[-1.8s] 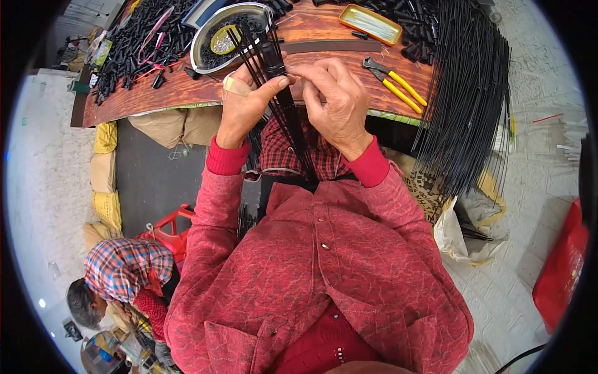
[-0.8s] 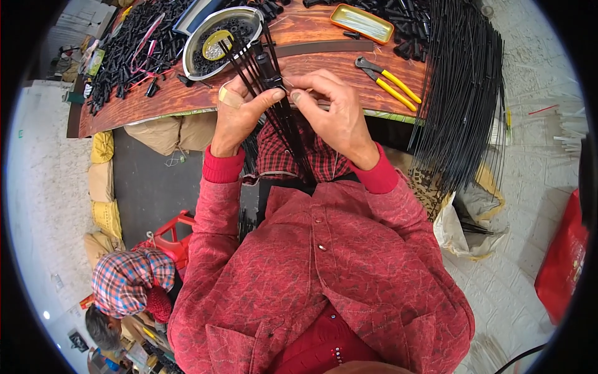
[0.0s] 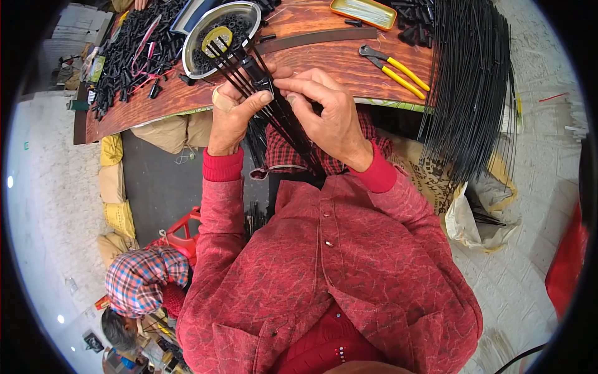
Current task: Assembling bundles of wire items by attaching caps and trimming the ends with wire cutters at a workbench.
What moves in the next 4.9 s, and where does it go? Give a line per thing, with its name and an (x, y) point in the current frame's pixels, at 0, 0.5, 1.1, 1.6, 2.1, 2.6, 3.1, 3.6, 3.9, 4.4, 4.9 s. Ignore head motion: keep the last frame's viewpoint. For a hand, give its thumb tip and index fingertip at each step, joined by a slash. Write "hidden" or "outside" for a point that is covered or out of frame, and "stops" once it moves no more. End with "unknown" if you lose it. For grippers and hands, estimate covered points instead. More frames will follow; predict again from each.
bundle of black wire ribs with plastic cap: (272, 105) (273, 107) (277, 97) (287, 99) (293, 100) (296, 100) (293, 104) (295, 105) (291, 110) (291, 109) (285, 107)
yellow-handled wire cutters: (391, 67) (391, 67) (388, 66) (373, 74) (342, 66) (339, 66) (340, 72) (346, 74) (343, 83) (343, 85) (336, 87)
left hand: (272, 94)/(272, 66) (273, 96)/(270, 69) (275, 81)/(271, 62) (288, 86)/(288, 65) (297, 84)/(296, 65) (302, 85)/(299, 69) (296, 89)/(295, 70) (299, 89)/(299, 70) (297, 99)/(303, 77) (295, 100)/(302, 77) (287, 101)/(296, 76)
right hand: (298, 96)/(285, 84) (299, 98)/(285, 92) (391, 71)/(399, 62) (367, 79)/(365, 86) (371, 79)/(356, 61) (365, 75)/(351, 62) (357, 83)/(354, 68) (354, 88)/(359, 71) (342, 104)/(354, 83) (339, 105)/(352, 87) (330, 106)/(339, 94)

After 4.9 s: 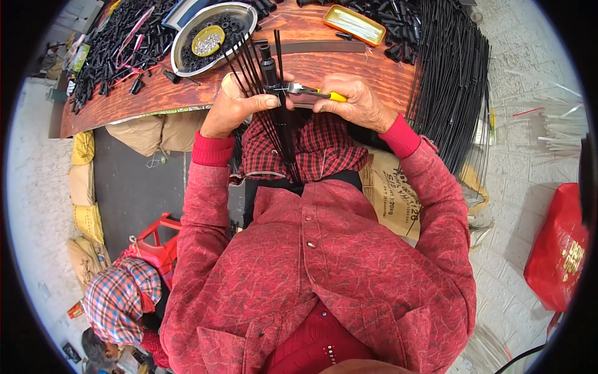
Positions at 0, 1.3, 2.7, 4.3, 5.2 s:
bundle of black wire ribs with plastic cap: (277, 109) (270, 116) (263, 120) stops
yellow-handled wire cutters: (327, 93) (358, 74) stops
left hand: (280, 103)/(289, 81) (268, 105)/(268, 79) (261, 109)/(257, 83) (261, 107)/(260, 85) (264, 116)/(265, 88)
right hand: (317, 112)/(326, 101) (272, 67)/(277, 59) (274, 116)/(273, 106) (271, 118)/(268, 98) (270, 103)/(268, 99)

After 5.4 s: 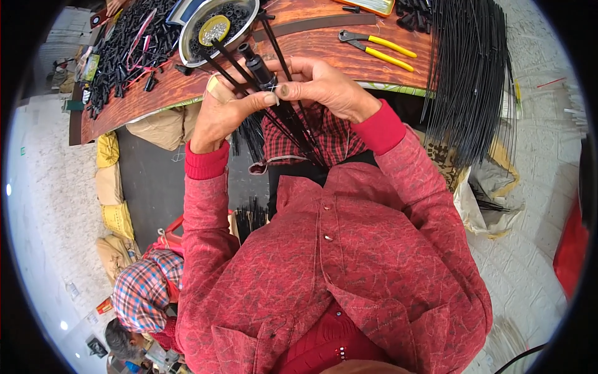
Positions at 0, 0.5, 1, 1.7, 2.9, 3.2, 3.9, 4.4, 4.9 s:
bundle of black wire ribs with plastic cap: (278, 105) (278, 97) (279, 93) (289, 89) (288, 95) (287, 94) (285, 98) (292, 96) (294, 95)
yellow-handled wire cutters: (372, 46) (372, 46) (372, 46) (372, 46) (372, 46) (372, 46) (370, 46) (366, 72) (350, 77)
left hand: (274, 96)/(276, 67) (275, 85)/(279, 58) (277, 81)/(275, 52) (292, 73)/(296, 51) (289, 82)/(296, 63) (290, 77)/(294, 59) (288, 83)/(292, 60) (295, 81)/(303, 60) (298, 81)/(303, 67)
right hand: (275, 87)/(269, 81) (282, 82)/(271, 71) (282, 77)/(272, 81) (299, 74)/(283, 73) (308, 87)/(304, 85) (302, 87)/(301, 68) (372, 55)/(380, 39) (364, 73)/(364, 88) (361, 96)/(362, 83)

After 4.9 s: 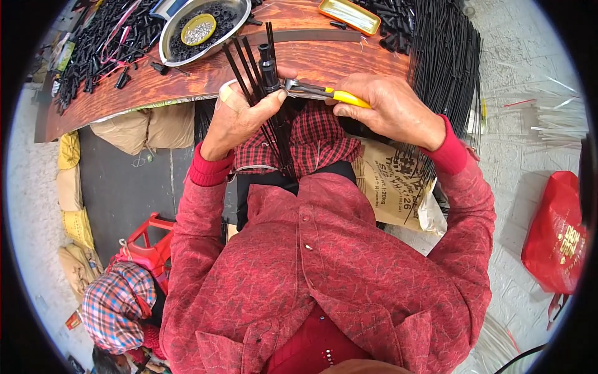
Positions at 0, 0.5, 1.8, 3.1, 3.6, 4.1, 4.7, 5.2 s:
bundle of black wire ribs with plastic cap: (275, 108) (273, 109) (273, 110) (268, 118) (262, 112) (266, 119) (261, 114) (259, 113)
yellow-handled wire cutters: (333, 93) (333, 91) (330, 105) (330, 109) (322, 100) (320, 117) (314, 116) (315, 67)
left hand: (281, 93)/(287, 79) (277, 96)/(286, 81) (275, 95)/(277, 69) (276, 111)/(278, 84) (269, 103)/(271, 83) (272, 111)/(275, 89) (263, 105)/(267, 82) (262, 102)/(266, 68)
right hand: (341, 113)/(343, 100) (339, 111)/(348, 90) (328, 111)/(340, 131) (359, 103)/(363, 148) (349, 118)/(342, 77) (345, 103)/(338, 160) (333, 117)/(335, 153) (314, 102)/(308, 99)

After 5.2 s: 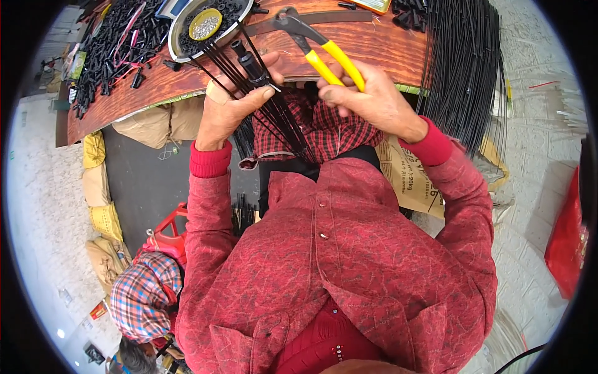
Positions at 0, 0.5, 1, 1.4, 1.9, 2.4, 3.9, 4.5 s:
bundle of black wire ribs with plastic cap: (271, 101) (275, 100) (277, 99) (275, 99) (270, 99) (271, 101) (274, 109) (279, 111)
yellow-handled wire cutters: (320, 51) (292, 40) (295, 36) (298, 39) (324, 80) (324, 89) (330, 107) (336, 107)
left hand: (273, 91)/(274, 57) (277, 88)/(276, 59) (279, 87)/(280, 60) (279, 87)/(281, 61) (270, 87)/(273, 63) (272, 90)/(275, 66) (277, 102)/(280, 76) (285, 103)/(288, 79)
right hand: (324, 87)/(319, 84) (291, 84)/(289, 66) (291, 81)/(289, 66) (286, 88)/(279, 66) (344, 99)/(329, 84) (352, 107)/(331, 82) (356, 102)/(363, 136) (359, 100)/(364, 133)

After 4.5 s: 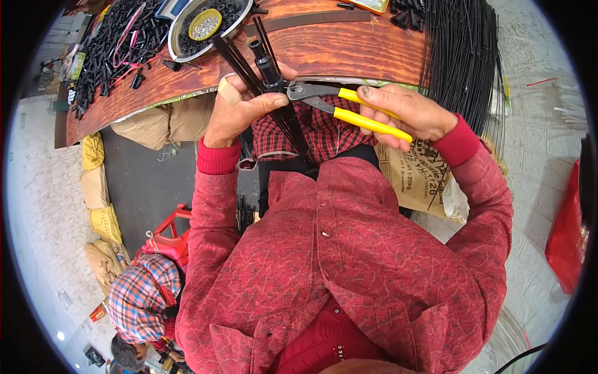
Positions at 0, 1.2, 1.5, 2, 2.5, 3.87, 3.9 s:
right hand: (361, 95)/(367, 130) (353, 91)/(339, 131) (360, 123)/(344, 116) (360, 107)/(343, 114) (344, 109)/(345, 130) (349, 108)/(362, 126) (349, 108)/(363, 127)

